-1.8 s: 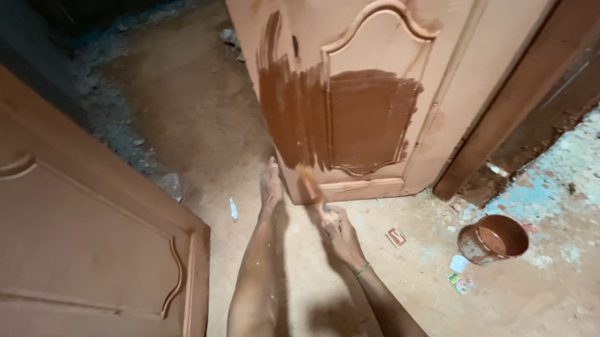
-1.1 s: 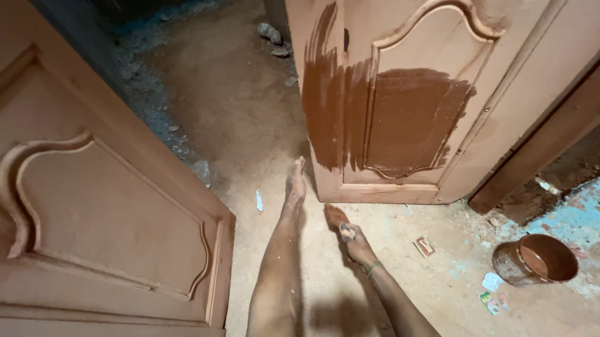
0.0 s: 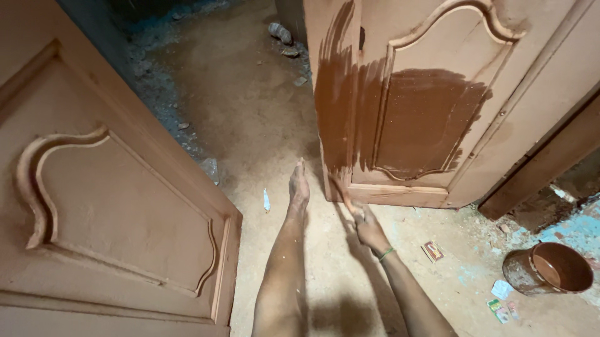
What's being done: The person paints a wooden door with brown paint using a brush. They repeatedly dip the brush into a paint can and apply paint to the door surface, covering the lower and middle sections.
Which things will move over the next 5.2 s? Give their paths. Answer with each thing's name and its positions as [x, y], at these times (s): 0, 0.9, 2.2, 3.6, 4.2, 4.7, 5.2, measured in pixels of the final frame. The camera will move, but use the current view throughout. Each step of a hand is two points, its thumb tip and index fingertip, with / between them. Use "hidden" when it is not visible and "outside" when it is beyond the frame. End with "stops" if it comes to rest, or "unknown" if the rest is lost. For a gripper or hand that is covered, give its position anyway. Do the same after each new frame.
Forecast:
wooden-handled paintbrush: [346, 198] [342, 193] [351, 160] [353, 203] [351, 208] [350, 178] [330, 225]
left hand: [299, 156]/[303, 151] [302, 163]/[305, 158] [316, 164]/[318, 159] [313, 170]/[314, 167] [309, 174]/[312, 171] [305, 179]/[309, 175] [298, 182]/[304, 178]
right hand: [354, 207]/[350, 201] [349, 204]/[345, 198] [360, 190]/[357, 179] [357, 213]/[355, 207] [356, 225]/[355, 221] [352, 213]/[354, 200] [333, 237]/[334, 232]

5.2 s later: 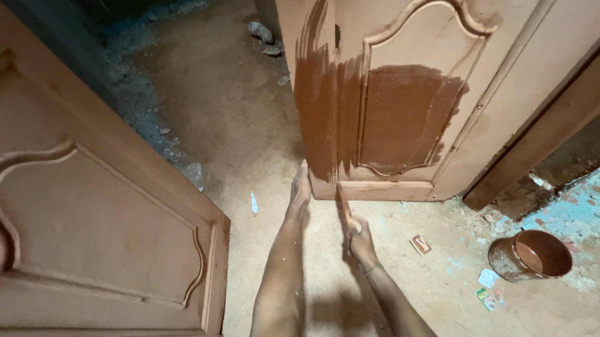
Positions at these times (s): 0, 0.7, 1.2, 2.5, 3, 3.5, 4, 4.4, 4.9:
wooden-handled paintbrush: [346, 208] [347, 204] [337, 166] [331, 185] [331, 190] [329, 196] [330, 163] [335, 196] [330, 172]
left hand: [304, 157]/[309, 154] [296, 170]/[307, 168] [292, 171]/[302, 167] [293, 165]/[305, 160] [295, 164]/[299, 160] [297, 159]/[299, 154] [299, 161]/[301, 157] stops
right hand: [351, 221]/[350, 216] [351, 223]/[352, 217] [346, 207]/[344, 193] [339, 210]/[338, 204] [339, 208]/[336, 200] [335, 206]/[333, 200] [346, 194]/[340, 184] [341, 205]/[340, 200] [343, 192]/[338, 184]

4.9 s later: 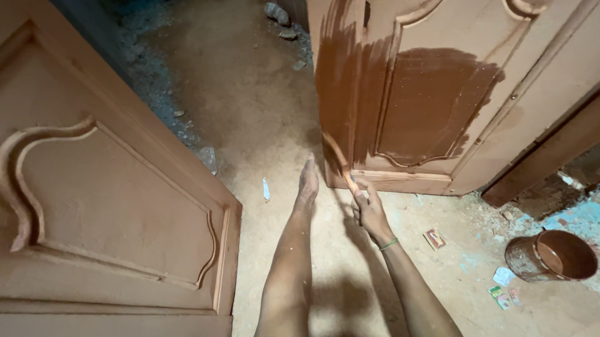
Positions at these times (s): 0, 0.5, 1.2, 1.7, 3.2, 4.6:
wooden-handled paintbrush: [342, 165] [348, 194] [337, 177] [338, 187] [337, 201] [416, 206]
left hand: [311, 150]/[313, 147] [310, 149]/[312, 145] [307, 157]/[309, 154] [306, 156]/[309, 151] [310, 161]/[315, 158] [310, 172]/[311, 170]
right hand: [355, 188]/[350, 179] [352, 201]/[351, 196] [347, 193]/[346, 186] [345, 198]/[341, 191] [343, 214]/[343, 209] [411, 216]/[410, 212]

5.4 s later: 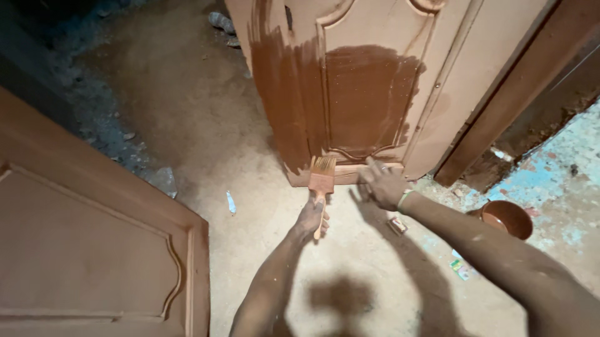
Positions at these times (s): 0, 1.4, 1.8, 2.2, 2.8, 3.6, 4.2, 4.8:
wooden-handled paintbrush: [321, 185] [304, 188] [367, 185] [306, 187] [375, 186] [387, 187] [327, 191] [273, 206]
left hand: [324, 196]/[324, 196] [323, 201]/[305, 195] [372, 208]/[364, 188] [323, 194]/[305, 188] [374, 212]/[367, 190] [384, 218]/[381, 194] [333, 207]/[329, 193] [287, 207]/[284, 202]
right hand: [368, 190]/[360, 167] [412, 188]/[410, 153] [412, 188]/[413, 152] [412, 188]/[413, 154] [414, 192]/[415, 157] [413, 195]/[412, 160] stops

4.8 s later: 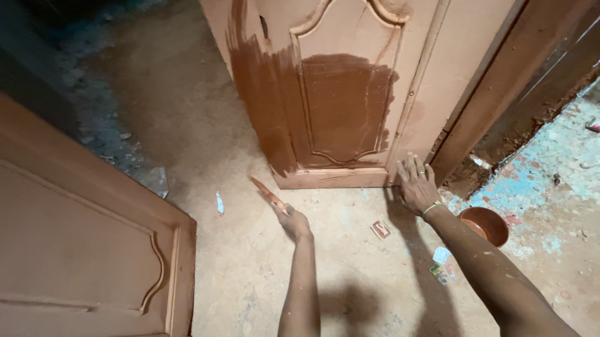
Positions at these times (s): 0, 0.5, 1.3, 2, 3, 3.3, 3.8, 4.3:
wooden-handled paintbrush: [270, 197] [339, 197] [323, 200] [289, 191] [356, 193] [333, 197] [343, 201] [276, 212]
left hand: [282, 197]/[280, 194] [337, 198]/[342, 202] [318, 206]/[321, 200] [290, 191]/[298, 199] [357, 208]/[363, 208] [338, 199]/[344, 209] [346, 218]/[352, 213] [285, 209]/[280, 207]
right hand: [400, 188]/[398, 157] [398, 193]/[395, 160] [396, 196]/[389, 164] [404, 195]/[397, 163] [408, 199]/[402, 164] [415, 200]/[409, 166] [410, 204]/[404, 169] [409, 205]/[405, 171]

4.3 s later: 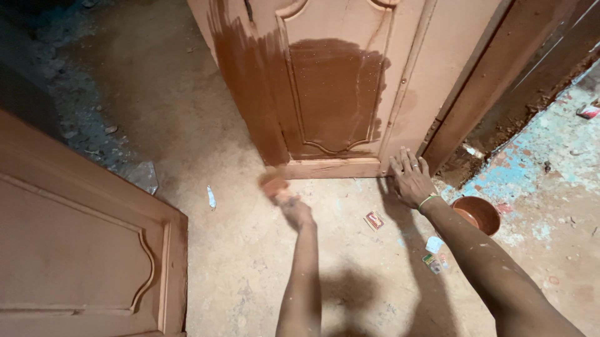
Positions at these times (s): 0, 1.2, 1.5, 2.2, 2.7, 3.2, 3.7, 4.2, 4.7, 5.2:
wooden-handled paintbrush: [277, 190] [325, 182] [327, 187] [352, 192] [270, 188] [322, 183] [286, 184] [291, 197] [321, 191] [290, 201]
left hand: [285, 187]/[279, 185] [328, 198]/[332, 196] [333, 191]/[335, 199] [346, 199]/[352, 193] [285, 198]/[274, 188] [325, 201]/[331, 203] [296, 197]/[293, 188] [293, 196]/[301, 199] [322, 202]/[331, 208] [299, 209]/[294, 201]
right hand: [394, 181]/[390, 151] [385, 181]/[386, 147] [394, 185]/[394, 149] [389, 190]/[388, 154] [390, 191]/[387, 155] [393, 191]/[388, 157] [386, 191]/[382, 158] [390, 198]/[385, 162] [382, 198]/[377, 164] [390, 210]/[386, 180]

